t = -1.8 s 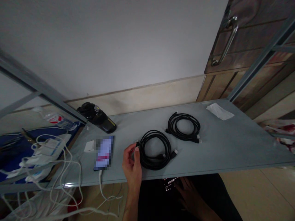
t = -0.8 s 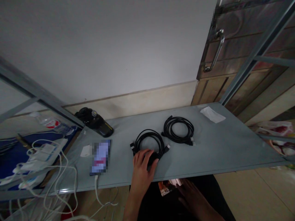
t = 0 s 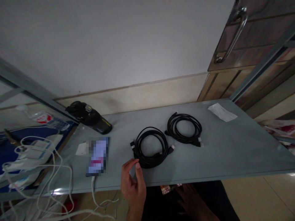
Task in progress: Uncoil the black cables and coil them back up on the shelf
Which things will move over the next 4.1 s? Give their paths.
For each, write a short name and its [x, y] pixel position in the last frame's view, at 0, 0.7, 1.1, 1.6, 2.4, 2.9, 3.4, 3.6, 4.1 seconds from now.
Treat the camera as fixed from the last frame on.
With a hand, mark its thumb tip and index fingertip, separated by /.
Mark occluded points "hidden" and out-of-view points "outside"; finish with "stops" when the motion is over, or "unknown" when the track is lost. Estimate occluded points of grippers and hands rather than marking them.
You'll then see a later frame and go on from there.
black HDMI cable: [184, 128] [184, 128] [184, 128] [184, 128] [184, 128] [184, 128] [187, 128] [196, 130] [283, 75]
left hand: [138, 165]/[138, 161] [139, 164]/[139, 161] [140, 164]/[139, 161] [139, 164]/[139, 161] [140, 164]/[140, 161] [159, 166]/[156, 161] [154, 161]/[152, 158] [155, 162]/[152, 158] [162, 166]/[160, 157]
right hand: [182, 202]/[173, 187] [182, 202]/[173, 186] [182, 203]/[172, 187] [183, 203]/[172, 187] [182, 198]/[175, 185] [199, 194]/[190, 188] [188, 142]/[187, 141] [196, 138]/[193, 137] unknown

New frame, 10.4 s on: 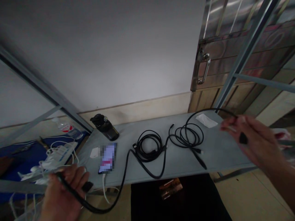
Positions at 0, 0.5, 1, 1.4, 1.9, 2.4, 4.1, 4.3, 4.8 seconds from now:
black HDMI cable: [150, 174] [168, 176] [171, 187] [173, 194] [150, 158] [150, 148] [150, 148] hidden hidden
right hand: [237, 120]/[231, 126] [179, 170]/[176, 177] unknown

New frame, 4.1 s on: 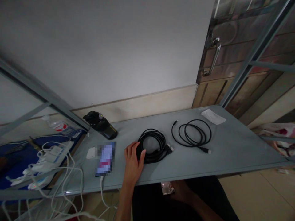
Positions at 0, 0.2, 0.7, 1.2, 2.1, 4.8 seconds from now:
black HDMI cable: [193, 133] [193, 133] [193, 133] [194, 130] [281, 132] [167, 167]
left hand: [144, 151]/[140, 142] [149, 154]/[143, 141] [152, 153]/[142, 139] [151, 153]/[141, 140] [200, 194]/[193, 181] [152, 180]/[150, 168]
right hand: [172, 195]/[168, 184] [178, 189]/[174, 180] [203, 158]/[205, 146] [198, 134]/[195, 134] outside [151, 196]/[158, 172]

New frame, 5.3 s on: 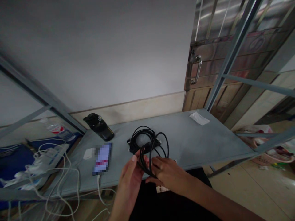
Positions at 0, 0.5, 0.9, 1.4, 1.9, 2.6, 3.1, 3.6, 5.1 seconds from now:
bundle of coiled black cables: [143, 140] [143, 140] [143, 140] [142, 138] [143, 139] [160, 141] stops
black HDMI cable: [153, 157] [149, 157] [141, 139] [142, 140] hidden hidden hidden hidden hidden
left hand: [136, 156]/[144, 152] [150, 145]/[149, 140] [132, 130]/[135, 131] [137, 134]/[133, 130] [139, 136]/[136, 130] [135, 134]/[136, 134] [135, 134]/[136, 135] [138, 135]/[138, 136] [138, 135]/[139, 137]
right hand: [145, 185]/[147, 168] [154, 182]/[162, 171] [147, 157]/[150, 147] [143, 156]/[145, 145] [146, 153]/[147, 146] [160, 161]/[162, 149] [186, 121]/[191, 130] stops

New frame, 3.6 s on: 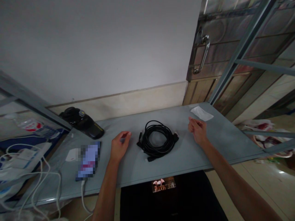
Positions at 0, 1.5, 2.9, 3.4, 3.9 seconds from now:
bundle of coiled black cables: [158, 140] [158, 140] [157, 140] [168, 136] [188, 128]
right hand: [189, 117]/[195, 128] [189, 118]/[195, 129] [161, 147]/[163, 138] [160, 150]/[165, 146] [182, 139]/[186, 138]

